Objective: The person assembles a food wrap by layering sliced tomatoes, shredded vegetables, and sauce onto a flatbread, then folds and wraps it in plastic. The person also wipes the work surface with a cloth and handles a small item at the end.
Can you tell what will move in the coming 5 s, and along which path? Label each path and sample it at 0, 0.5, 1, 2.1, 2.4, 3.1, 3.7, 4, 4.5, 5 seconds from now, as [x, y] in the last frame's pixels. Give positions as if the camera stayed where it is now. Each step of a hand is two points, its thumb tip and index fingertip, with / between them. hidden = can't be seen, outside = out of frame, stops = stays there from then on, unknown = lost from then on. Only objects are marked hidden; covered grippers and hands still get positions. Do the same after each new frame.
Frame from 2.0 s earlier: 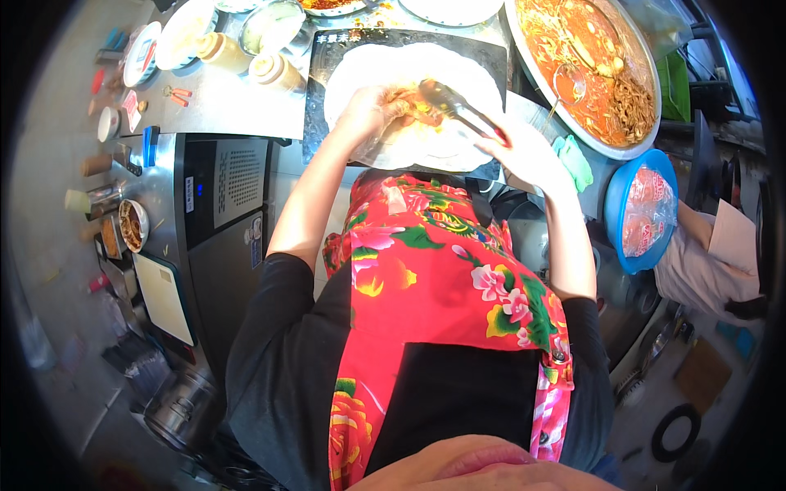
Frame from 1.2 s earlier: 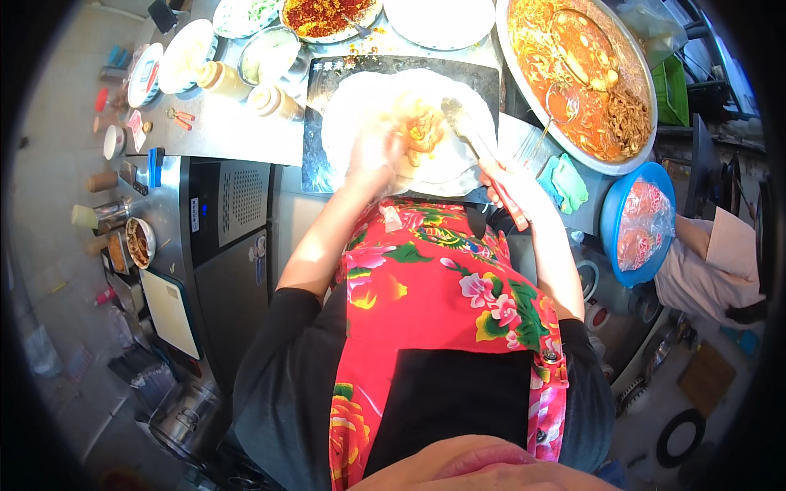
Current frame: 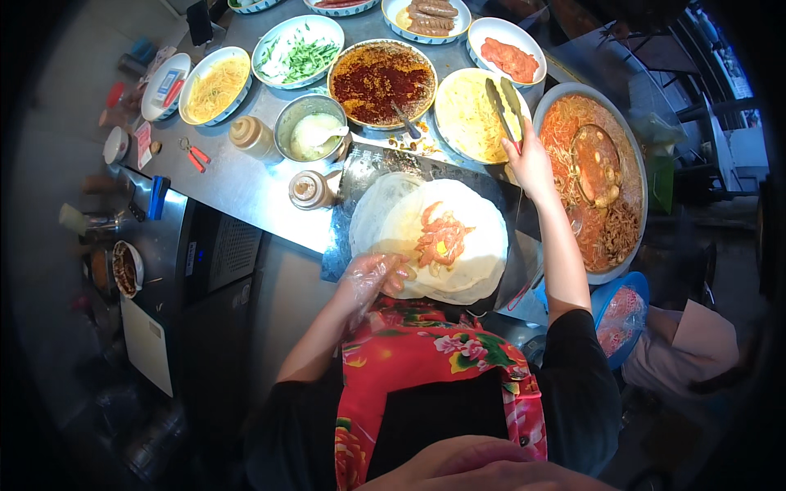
red-handled metal tongs: [508, 120] [493, 116] [523, 134] [611, 150] [613, 180] [590, 188] [573, 205] [609, 205] [576, 200] [618, 118]
wire strainer ladle: [569, 223] [569, 223] [569, 223] [569, 223] [569, 223] [569, 223] [557, 178] [558, 188] [547, 170] [553, 180]
scored sausage: hidden hidden hidden hidden [608, 161] [489, 128] stops
bunch of braised shredded vegetables: hidden hidden hidden hidden hidden hidden [558, 190] [580, 188] [552, 171] [553, 178]
left hand: [392, 256]/[405, 263] [383, 256]/[394, 258] [367, 251]/[376, 249] [437, 285]/[442, 277] [440, 280]/[446, 274] [488, 289]/[491, 282] [512, 236]/[507, 234] [518, 239]/[513, 238] [507, 228]/[504, 232] [511, 238]/[507, 247]
right hand: [503, 142]/[524, 121] [489, 137]/[512, 120] [525, 160]/[536, 138] [610, 172]/[616, 159] [611, 178]/[609, 178] [603, 208]/[606, 187] [586, 218]/[584, 207] [618, 223]/[615, 204] [586, 216]/[585, 203] [625, 138]/[624, 129]

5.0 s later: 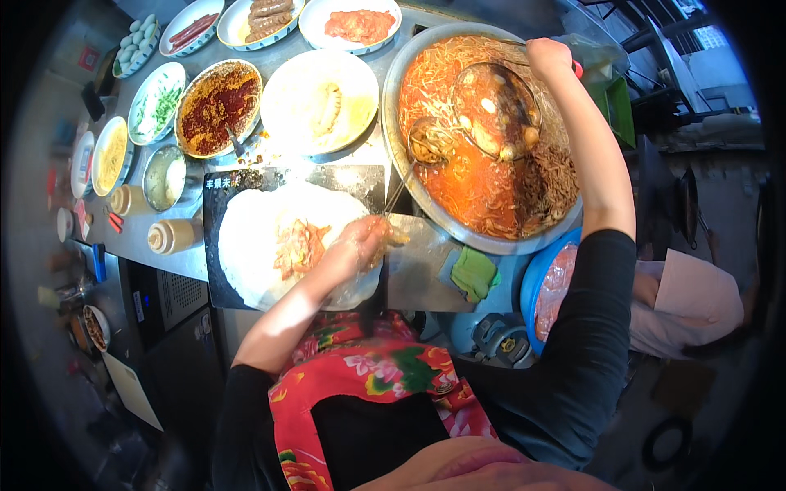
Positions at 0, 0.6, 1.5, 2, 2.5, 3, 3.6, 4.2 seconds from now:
red-handled metal tongs: [523, 44] [513, 54] [468, 98] [443, 107] [480, 155] [494, 150] [506, 143] [342, 253]
wire strainer ladle: [429, 142] [425, 125] [429, 148] [435, 161] [437, 156] [429, 147] stops
bunch of braised shredded vegetables: [429, 140] [426, 125] [434, 142] [438, 153] [440, 145] [466, 121] [487, 101] [324, 224]
left hand: [385, 228]/[388, 238] [391, 215]/[398, 226] [394, 227]/[397, 231] [396, 237]/[400, 240] [396, 237]/[397, 239] [398, 228]/[404, 235] [319, 272]/[323, 258] [254, 275]/[260, 265]
right hand: [538, 65]/[536, 56] [527, 75]/[524, 54] [482, 121]/[476, 95] [467, 122]/[461, 107] [500, 176]/[494, 135] [505, 171]/[508, 143] [503, 166]/[517, 140] [351, 284]/[359, 241]

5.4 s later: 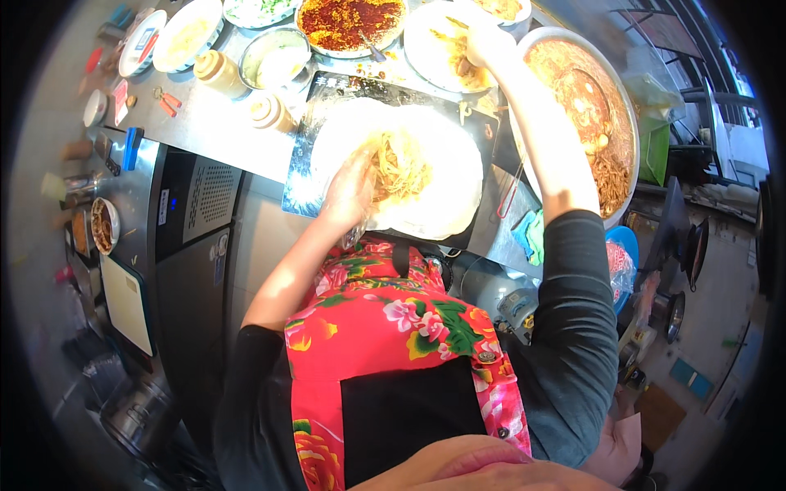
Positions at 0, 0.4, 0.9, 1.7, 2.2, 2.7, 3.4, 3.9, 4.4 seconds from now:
red-handled metal tongs: [463, 31] [468, 41] [440, 172] [365, 22] outside [314, 3] [484, 156] [474, 70] [474, 70]
brown sauce squeeze bottle: [273, 114] [273, 114] [273, 114] [273, 114] [273, 114] [273, 114] [273, 114] [273, 114] [374, 147]
bunch of green cucumber shreds: hidden hidden hidden hidden [325, 3] outside [424, 150] stops
left hand: [364, 169]/[372, 150] [323, 206]/[327, 185] [387, 153]/[384, 142] [386, 181]/[391, 170] [267, 204]/[275, 193] [279, 190]/[287, 182] [355, 205]/[366, 198] [251, 118]/[265, 109] [342, 169]/[353, 158]
right hand: [472, 43]/[469, 21] [479, 37]/[480, 19] [455, 203]/[459, 172] [368, 42]/[373, 10] [322, 9]/[352, 6] [303, 14]/outside [477, 177]/[497, 148] [347, 121]/[335, 144] [423, 151]/[406, 125]

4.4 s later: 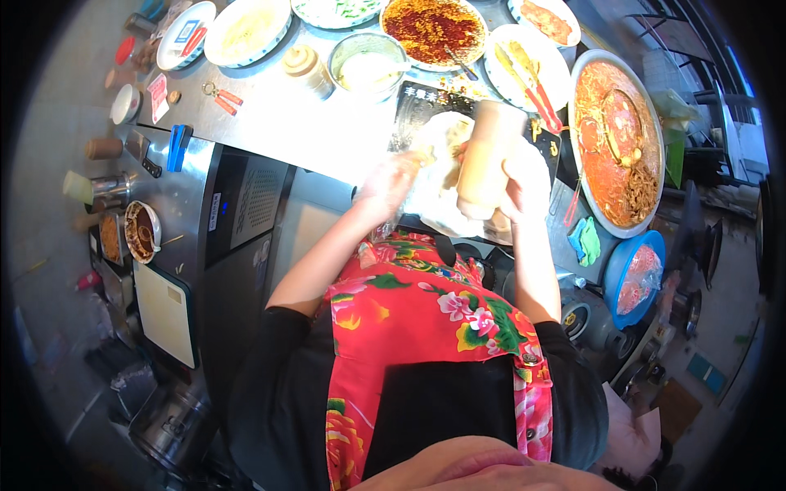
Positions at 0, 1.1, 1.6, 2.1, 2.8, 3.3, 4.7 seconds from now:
brown sauce squeeze bottle: [488, 160] [497, 127] [379, 119] [379, 119] [379, 119] [394, 143] [476, 120]
left hand: [415, 174]/[424, 163] [400, 158]/[410, 149] [356, 119]/[366, 107] [341, 145]/[350, 131] [346, 154]/[356, 141] [377, 126]/[389, 126] [361, 149]/[372, 140]
right hand: [506, 162]/[482, 135] [520, 142]/[514, 132] [383, 67]/[387, 61] [394, 73]/[395, 71] [399, 76]/[398, 68] [410, 127]/[383, 134] [479, 152]/[479, 146]

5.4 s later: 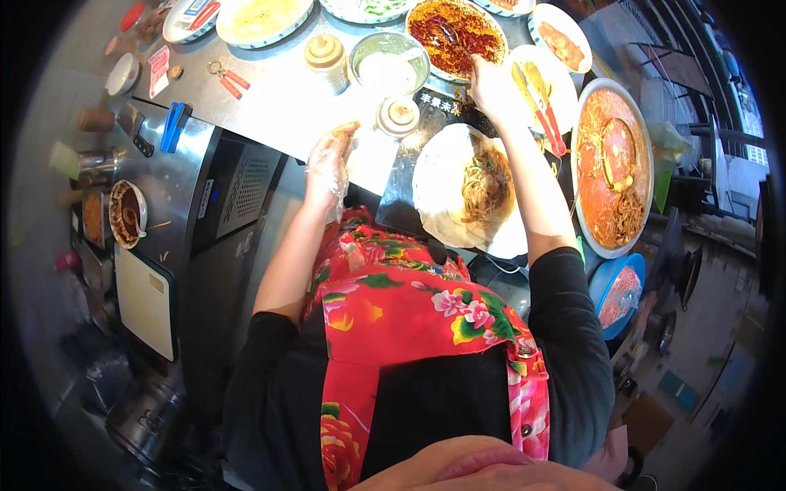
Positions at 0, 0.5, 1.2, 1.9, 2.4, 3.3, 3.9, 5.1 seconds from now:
red-handled metal tongs: [542, 107] [542, 107] [536, 96] [514, 194] [502, 200] [518, 207] [521, 185] [514, 232]
metal chili spoon: [458, 44] [516, 154] [480, 83] stops
bunch of braised shredded vegetables: [486, 185] [486, 185] [486, 185] [476, 172] [481, 182] [477, 183] [469, 188] [469, 188]
left hand: [343, 134]/[353, 126] [345, 156]/[353, 150] [334, 188]/[341, 181] [465, 208]/[468, 192] [453, 214]/[457, 204] [453, 170]/[457, 158] [438, 143]/[448, 130] [428, 174]/[435, 160]
right hand: [476, 68]/[478, 58] [542, 198]/[537, 187] [537, 96]/[544, 77] [510, 220]/[522, 197] [508, 215]/[515, 185] [526, 233]/[532, 202] [519, 212]/[526, 186] [517, 255]/[525, 227]

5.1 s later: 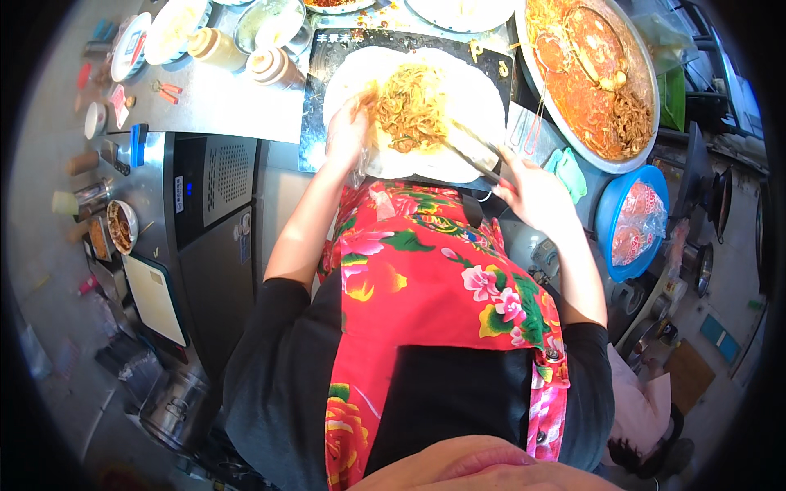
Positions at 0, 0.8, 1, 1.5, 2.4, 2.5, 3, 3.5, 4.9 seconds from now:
red-handled metal tongs: [478, 152] [508, 12] [506, 4] [454, 93] [469, 10] [469, 10] [469, 10] [469, 10] hidden
scored sausage: hidden hidden hidden [422, 104] [453, 100] [441, 107] [363, 155] stops
green and blue cloth: [567, 174] [567, 174] [567, 174] [567, 174] [569, 175] [556, 172] [548, 186] [573, 202] [573, 202]
left hand: [368, 109]/[375, 93] [355, 139]/[360, 121] [357, 119]/[363, 102] [400, 122]/[394, 105] [392, 126]/[381, 106] [385, 130]/[374, 110] [346, 163]/[333, 142] [225, 249]/[224, 237] [325, 196]/[331, 175]
right hand: [492, 181]/[495, 143] [501, 18]/[499, 15] [513, 24]/[510, 5] [496, 83]/[461, 60] [553, 178]/[568, 174] [546, 174]/[557, 172] [552, 198]/[564, 182] [328, 213]/[300, 191] [354, 342]/[362, 319]

